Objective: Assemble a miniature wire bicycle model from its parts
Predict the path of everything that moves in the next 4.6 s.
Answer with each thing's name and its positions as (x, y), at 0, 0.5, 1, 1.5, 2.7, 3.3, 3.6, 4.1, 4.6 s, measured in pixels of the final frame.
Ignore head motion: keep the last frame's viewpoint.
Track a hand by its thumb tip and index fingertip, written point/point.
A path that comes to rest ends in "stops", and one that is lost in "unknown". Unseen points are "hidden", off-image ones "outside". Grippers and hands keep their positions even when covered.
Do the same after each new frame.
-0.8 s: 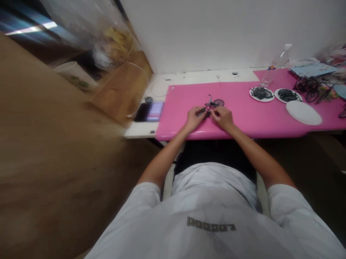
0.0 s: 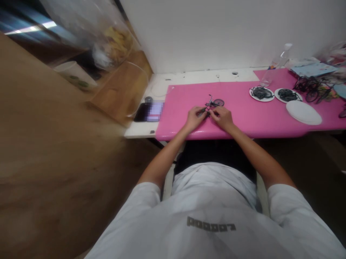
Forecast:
right hand: (210, 111)/(212, 115) (209, 111)/(211, 116) (210, 110)/(212, 116) (209, 111)/(212, 116) (209, 113)/(211, 118) (208, 113)/(210, 117) (208, 114)/(209, 118) (208, 116)/(207, 117) (204, 121)/(206, 123)

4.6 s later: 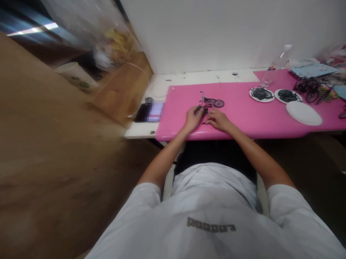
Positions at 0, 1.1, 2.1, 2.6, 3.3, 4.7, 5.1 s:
right hand: (204, 122)/(206, 123) (210, 111)/(208, 110) (211, 110)/(213, 117) (209, 112)/(211, 112) (209, 112)/(211, 111) (210, 110)/(212, 114) (209, 112)/(210, 113)

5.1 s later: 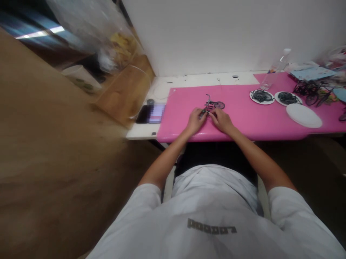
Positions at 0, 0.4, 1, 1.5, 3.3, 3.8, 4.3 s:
miniature bicycle frame: (208, 108) (207, 108) (203, 105) (195, 104) (191, 109) (191, 109) (191, 105)
left hand: (206, 113)/(207, 113) (206, 114)/(208, 114) (201, 108)/(202, 108) (195, 110)/(195, 110) unknown
right hand: (209, 114)/(210, 115) (210, 114)/(209, 117) (211, 113)/(210, 119) (210, 115)/(210, 120) (209, 117)/(209, 119) (226, 105)/(226, 107) (221, 112)/(220, 105)

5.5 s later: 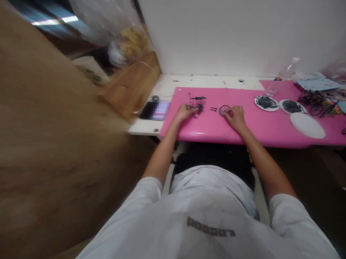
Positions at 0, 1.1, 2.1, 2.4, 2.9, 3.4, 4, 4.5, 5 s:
miniature bicycle frame: (197, 105) (199, 101) (173, 85) (172, 86) (190, 94) (192, 96) (194, 96) (191, 94) (191, 96)
loose miniature spoked wheel: (225, 111) (234, 109) stops
left hand: (197, 111)/(192, 109) (201, 108)/(198, 106) (178, 92)/(175, 89) (177, 91)/(174, 90) (193, 101)/(192, 97) stops
right hand: (223, 113)/(226, 114) (232, 112)/(230, 109) (224, 114)/(222, 116) (224, 113)/(223, 115) (219, 121)/(217, 115) (220, 120)/(221, 106) (221, 119)/(219, 113) (232, 114)/(229, 105) (225, 114)/(222, 112)

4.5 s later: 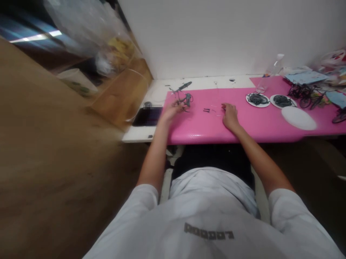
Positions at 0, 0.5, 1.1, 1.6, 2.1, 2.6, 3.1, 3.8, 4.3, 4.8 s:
miniature bicycle frame: (183, 97) (183, 99) (184, 101) (189, 102) (195, 103) (205, 105) (205, 106) (205, 105) (202, 101) (205, 101)
right hand: (225, 113)/(222, 104) (219, 113)/(216, 111) (217, 110)/(214, 111) (227, 109)/(222, 108) (217, 110)/(220, 106) (212, 111)/(216, 109) (212, 112)/(217, 108) (216, 105)/(218, 104) (206, 114)/(208, 107) (206, 115)/(206, 105)

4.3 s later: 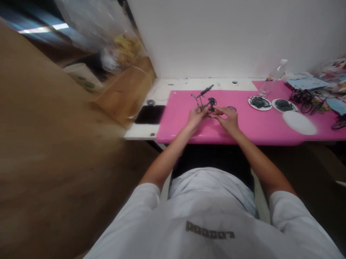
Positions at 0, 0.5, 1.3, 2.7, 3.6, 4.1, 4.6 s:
miniature bicycle frame: (205, 102) (208, 101) (210, 101) (211, 105) (208, 102) (207, 102) (198, 98)
left hand: (210, 106)/(207, 104) (212, 107)/(209, 105) (212, 109)/(210, 105) (214, 109)/(212, 107) (214, 111)/(210, 105) (213, 112)/(208, 104) (205, 107)/(200, 100)
right hand: (209, 115)/(211, 108) (209, 116)/(210, 105) (210, 116)/(208, 112) (213, 114)/(211, 107) (214, 112)/(220, 100) (216, 111)/(219, 103) (216, 119)/(215, 112)

